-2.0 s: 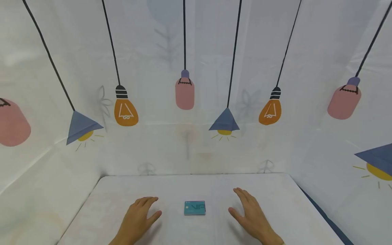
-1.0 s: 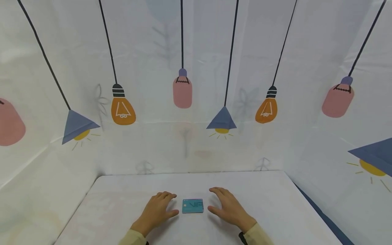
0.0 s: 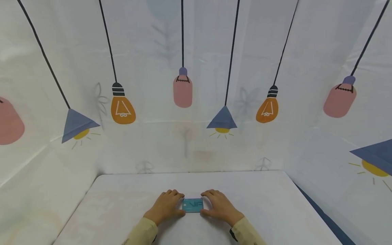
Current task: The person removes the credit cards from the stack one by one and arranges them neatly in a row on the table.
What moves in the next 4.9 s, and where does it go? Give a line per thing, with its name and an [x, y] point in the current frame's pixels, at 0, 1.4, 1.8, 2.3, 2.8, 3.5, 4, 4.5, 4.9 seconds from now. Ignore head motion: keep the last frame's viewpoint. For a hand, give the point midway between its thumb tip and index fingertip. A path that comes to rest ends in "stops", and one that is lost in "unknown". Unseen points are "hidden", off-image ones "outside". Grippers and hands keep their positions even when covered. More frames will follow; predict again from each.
teal VIP card: [192, 206] [193, 206] [192, 205] [189, 207] [179, 210] [153, 223] [140, 236] stops
left hand: [184, 209] [185, 209] [184, 209] [181, 211] [170, 214] [145, 228] [129, 240] [129, 244] [129, 244]
right hand: [201, 207] [199, 210] [199, 209] [196, 211] [186, 215] [161, 228] [146, 242] outside [147, 244]

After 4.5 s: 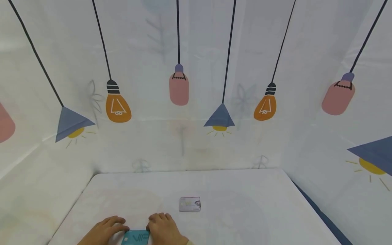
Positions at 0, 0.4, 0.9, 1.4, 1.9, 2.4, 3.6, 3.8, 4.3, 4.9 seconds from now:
left hand: [124, 244] [125, 244] [125, 244] [132, 234] [145, 222] [153, 215] [178, 209] stops
right hand: outside [143, 244] [144, 243] [148, 233] [161, 220] [177, 212] [197, 206] stops

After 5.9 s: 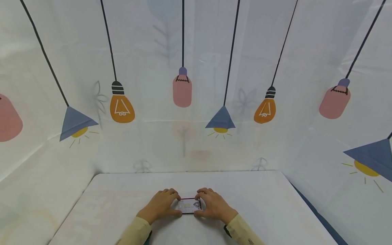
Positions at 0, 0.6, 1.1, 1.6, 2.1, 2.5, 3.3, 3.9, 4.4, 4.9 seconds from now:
white card with diamond design: [189, 206] [182, 209] [178, 218] [174, 231] [171, 235] [168, 236] stops
left hand: [180, 210] [173, 215] [168, 224] [164, 236] [161, 240] [159, 241] [159, 242] [159, 242] [163, 227] [172, 215]
right hand: [195, 210] [189, 214] [186, 223] [180, 235] [177, 239] [175, 240] [175, 241] [174, 242] [180, 229] [192, 214]

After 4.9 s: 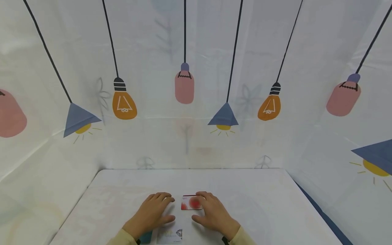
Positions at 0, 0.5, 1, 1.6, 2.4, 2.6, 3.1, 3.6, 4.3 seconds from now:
left hand: [174, 212] [181, 206] [183, 207] [183, 207] [183, 207] [183, 207] [183, 207] [184, 208] [183, 211]

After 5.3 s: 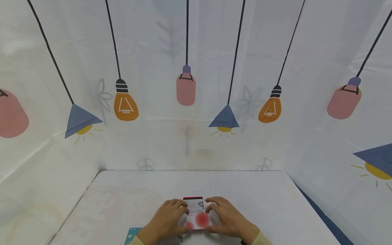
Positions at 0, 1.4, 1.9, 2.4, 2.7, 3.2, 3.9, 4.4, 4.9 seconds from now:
white card with red circles: [198, 220] [199, 237] stops
left hand: [190, 226] [191, 243] [192, 242] [191, 243] [191, 243] [193, 237] [185, 220] [183, 210] [185, 209]
right hand: [207, 224] [206, 241] [206, 241] [207, 242] [206, 242] [207, 235] [207, 222] [205, 215] [204, 209]

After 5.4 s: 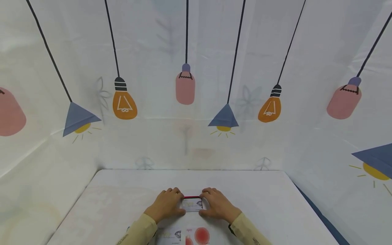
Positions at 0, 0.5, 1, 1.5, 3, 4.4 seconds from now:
white card with diamond design: [192, 205] [192, 205] [192, 205] [192, 206] [193, 207] [205, 218]
left hand: [183, 209] [183, 209] [183, 209] [183, 209] [184, 211] [197, 223]
right hand: [200, 208] [200, 209] [200, 209] [200, 209] [201, 210] [215, 222]

